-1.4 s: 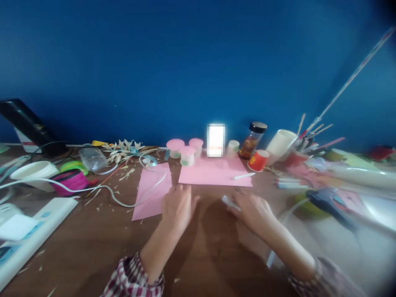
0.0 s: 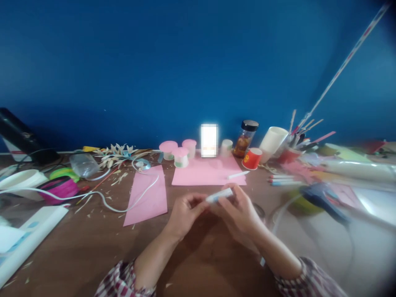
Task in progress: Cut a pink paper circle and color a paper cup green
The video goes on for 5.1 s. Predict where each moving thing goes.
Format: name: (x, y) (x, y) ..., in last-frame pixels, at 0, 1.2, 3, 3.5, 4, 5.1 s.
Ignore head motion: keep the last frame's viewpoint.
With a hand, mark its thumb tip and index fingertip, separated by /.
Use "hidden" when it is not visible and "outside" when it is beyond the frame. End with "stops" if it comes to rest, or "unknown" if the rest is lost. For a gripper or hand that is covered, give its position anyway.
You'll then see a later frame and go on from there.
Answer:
white and blue glue stick: (220, 196) (257, 192) (253, 186) stops
white marker with green end: (238, 175) (238, 175) (237, 137) (256, 134) hidden hidden
white paper cup: (275, 138) (275, 138) (275, 138) (274, 137) (273, 136) (231, 163)
left hand: (209, 201)/(208, 198) (212, 208)/(212, 201) (214, 210)/(217, 206) stops
right hand: (221, 198)/(223, 196) (251, 178)/(253, 176) (234, 140)/(231, 138) (253, 134)/(253, 136) (276, 137)/(277, 133) unknown

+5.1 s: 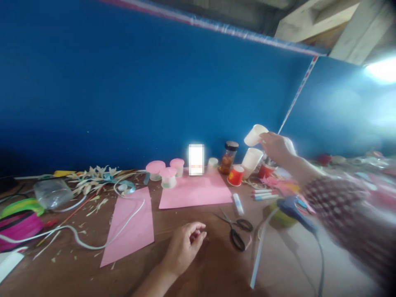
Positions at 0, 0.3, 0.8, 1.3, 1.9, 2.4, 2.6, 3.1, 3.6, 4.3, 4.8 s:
white marker with green end: hidden hidden (237, 222) (234, 208) (230, 207) (220, 213) (216, 217) (229, 214) (228, 215) (231, 210) (233, 208)
white paper cup: (218, 184) (202, 197) (186, 213) (191, 212) (207, 218) (199, 212) (198, 209) (197, 207) stops
left hand: (204, 232)/(205, 227) (198, 228)/(186, 204) (193, 218)/(184, 205) (196, 211)/(190, 202) (212, 229)/(199, 202) (196, 208)/(197, 200) (192, 206)/(196, 200) (190, 204)/(194, 200) (187, 203)/(195, 201) (189, 205)/(194, 202) (192, 205)/(197, 202)

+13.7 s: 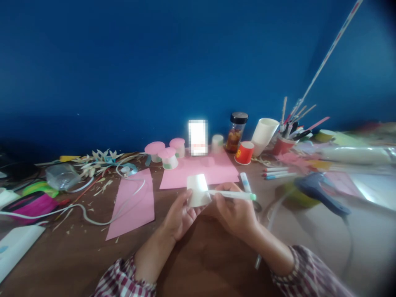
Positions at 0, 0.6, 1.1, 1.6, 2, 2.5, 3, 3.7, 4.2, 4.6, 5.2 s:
white marker with green end: (232, 194) (233, 193) (232, 193) (232, 193) (231, 194) (230, 195) (231, 194) (230, 206) (228, 204) stops
right hand: (218, 194)/(218, 195) (219, 192)/(219, 194) (218, 193)/(218, 194) (218, 193)/(218, 195) (218, 194)/(217, 196) (217, 196)/(216, 198) (218, 196)/(217, 200) (214, 201)/(212, 202) stops

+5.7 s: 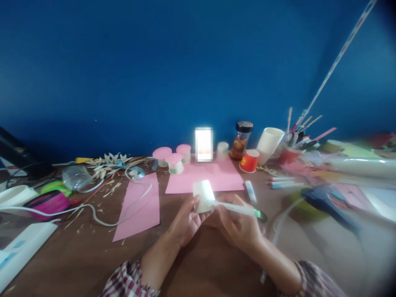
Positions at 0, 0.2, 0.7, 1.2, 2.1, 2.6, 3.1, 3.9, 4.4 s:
white marker with green end: (236, 208) (235, 208) (237, 208) (238, 210) (240, 201) (238, 203) stops

